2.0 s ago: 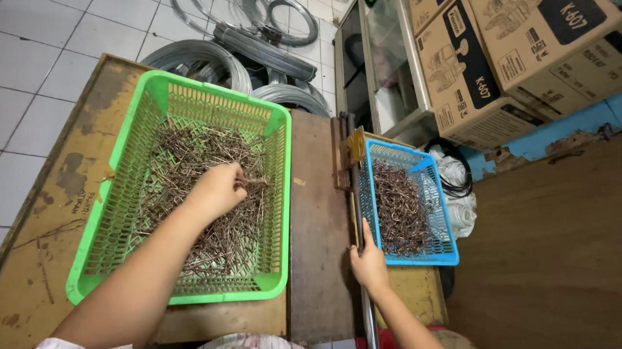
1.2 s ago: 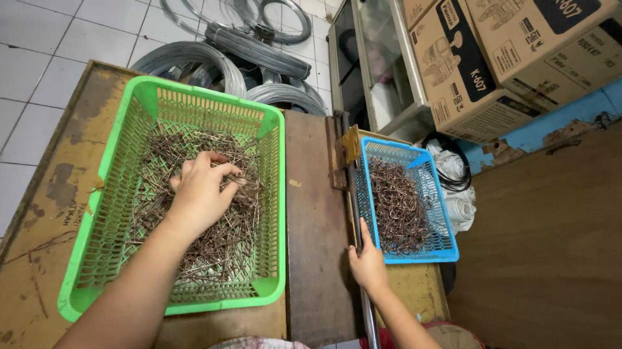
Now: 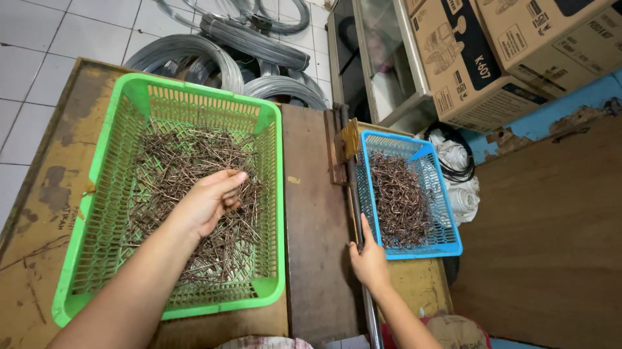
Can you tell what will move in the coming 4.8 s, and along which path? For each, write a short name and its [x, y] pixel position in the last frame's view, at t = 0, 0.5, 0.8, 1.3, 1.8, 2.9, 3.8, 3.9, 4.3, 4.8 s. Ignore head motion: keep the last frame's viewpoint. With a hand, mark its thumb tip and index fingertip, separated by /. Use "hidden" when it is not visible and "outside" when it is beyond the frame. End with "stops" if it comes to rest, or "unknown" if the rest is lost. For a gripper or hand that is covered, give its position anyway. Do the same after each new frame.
long metal lever handle: [360, 233] [359, 232] [359, 233] [359, 232] [359, 233] [357, 233] [352, 226] [353, 228] [363, 228] [371, 228]
small bunch of copper wire pieces: hidden [250, 186] hidden hidden hidden [246, 182] [320, 167] [320, 164] [322, 155] [328, 156]
left hand: [245, 176]/[243, 178] [258, 192]/[254, 187] [234, 177]/[243, 177] [238, 195]/[255, 183] [237, 191]/[196, 160] [225, 163]/[229, 173] [284, 167]/[291, 163] [292, 161]/[297, 156] [297, 154]/[303, 151] [299, 154]/[305, 154]
right hand: [353, 244]/[363, 213] [353, 245]/[363, 214] [353, 244]/[363, 214] [353, 244]/[362, 214] [353, 245]/[362, 215] [349, 247]/[359, 215] [350, 249]/[358, 213] [351, 252]/[359, 213] [363, 251]/[365, 212] [373, 247]/[372, 207]

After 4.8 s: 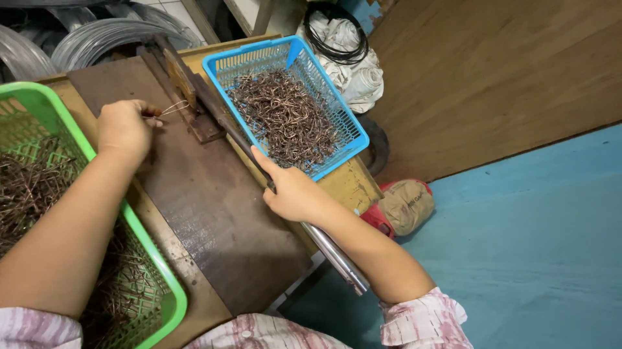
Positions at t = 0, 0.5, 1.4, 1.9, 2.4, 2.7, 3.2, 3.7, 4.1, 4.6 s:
long metal lever handle: [260, 171] [259, 171] [248, 166] [244, 167] [246, 169] [251, 172] [255, 170] [250, 175] stops
small bunch of copper wire pieces: [171, 110] [180, 109] [193, 100] stops
left hand: [151, 120]/[160, 115] [177, 123]/[173, 112] [184, 114]/[185, 103] [184, 113]/[184, 102] [180, 115]/[164, 88] [287, 146]/[277, 118] [293, 149]/[281, 131] stops
right hand: [270, 190]/[252, 147] [267, 189]/[250, 147] [251, 194]/[247, 152] [249, 193]/[246, 155] [250, 195]/[247, 156] [250, 198]/[257, 173] [256, 198]/[261, 173] [260, 197]/[262, 184] [264, 199]/[260, 186] [266, 198]/[263, 184]

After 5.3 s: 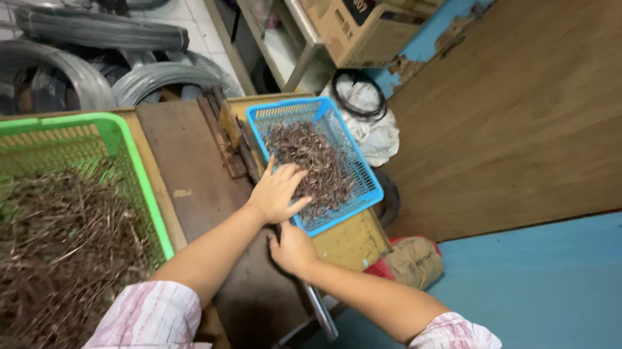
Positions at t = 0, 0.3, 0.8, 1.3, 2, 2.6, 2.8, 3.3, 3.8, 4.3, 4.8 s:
left hand: [310, 196]/[306, 170] [231, 154]/[214, 132] [223, 148]/[217, 147] [221, 148]/[218, 146] [220, 154]/[218, 151] [228, 162]/[227, 160] [234, 163]/[232, 161] [192, 185]/[167, 181] [219, 171]/[166, 112] [148, 227]/[94, 201] [156, 243]/[119, 210]
right hand: [272, 232]/[278, 220] [272, 237]/[275, 199] [273, 239]/[272, 201] [273, 239]/[272, 200] [280, 234]/[277, 190] [277, 239]/[277, 198] [274, 239]/[275, 201] [277, 236]/[277, 199] [277, 235]/[276, 198] [270, 237]/[275, 196] [276, 229]/[279, 191]

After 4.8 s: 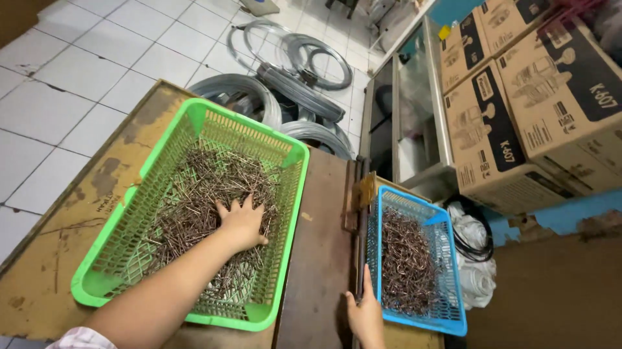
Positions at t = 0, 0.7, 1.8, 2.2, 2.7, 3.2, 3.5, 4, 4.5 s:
left hand: [270, 243]/[263, 206] [270, 241]/[263, 210] [271, 212]/[265, 216] [276, 239]/[275, 196] [267, 223]/[272, 210] [275, 204]/[264, 184] [263, 188]/[272, 195] [271, 204]/[275, 191] [271, 254]/[261, 199]

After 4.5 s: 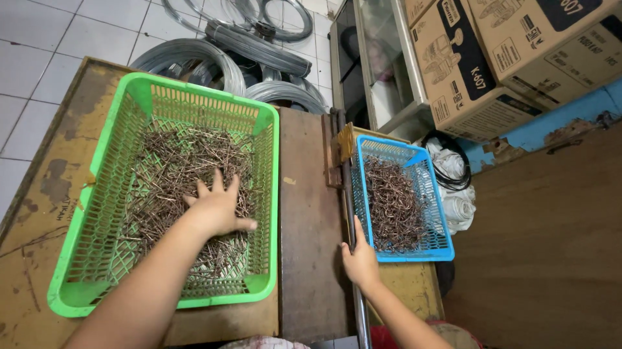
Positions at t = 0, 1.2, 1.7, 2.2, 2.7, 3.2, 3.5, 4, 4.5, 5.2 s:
small bunch of copper wire pieces: hidden [244, 189] [240, 193] [236, 198] [232, 202] [223, 163] [242, 167] [255, 200] [246, 210] [246, 181]
left hand: [259, 226]/[237, 172] [251, 193]/[247, 185] [242, 230]/[229, 186] [216, 221]/[221, 199] [233, 212]/[234, 205] [236, 166]/[229, 149] [227, 160]/[226, 142] [252, 206]/[259, 188] [263, 188]/[268, 185] [249, 185]/[252, 173]

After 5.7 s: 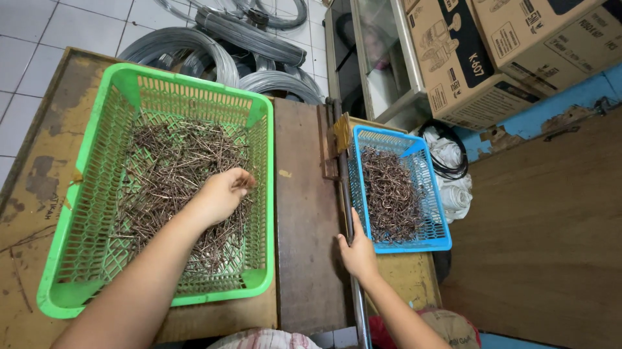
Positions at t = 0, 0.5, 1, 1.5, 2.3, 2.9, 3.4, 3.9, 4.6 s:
small bunch of copper wire pieces: hidden hidden hidden [242, 168] [244, 178] hidden hidden [243, 172] [260, 169]
left hand: [241, 193]/[252, 181] [246, 168]/[240, 165] [244, 209]/[242, 202] [240, 177]/[244, 166] [260, 193]/[242, 167] [251, 177]/[233, 184] [237, 178]/[233, 178] [238, 173]/[239, 172] [252, 181]/[258, 174]

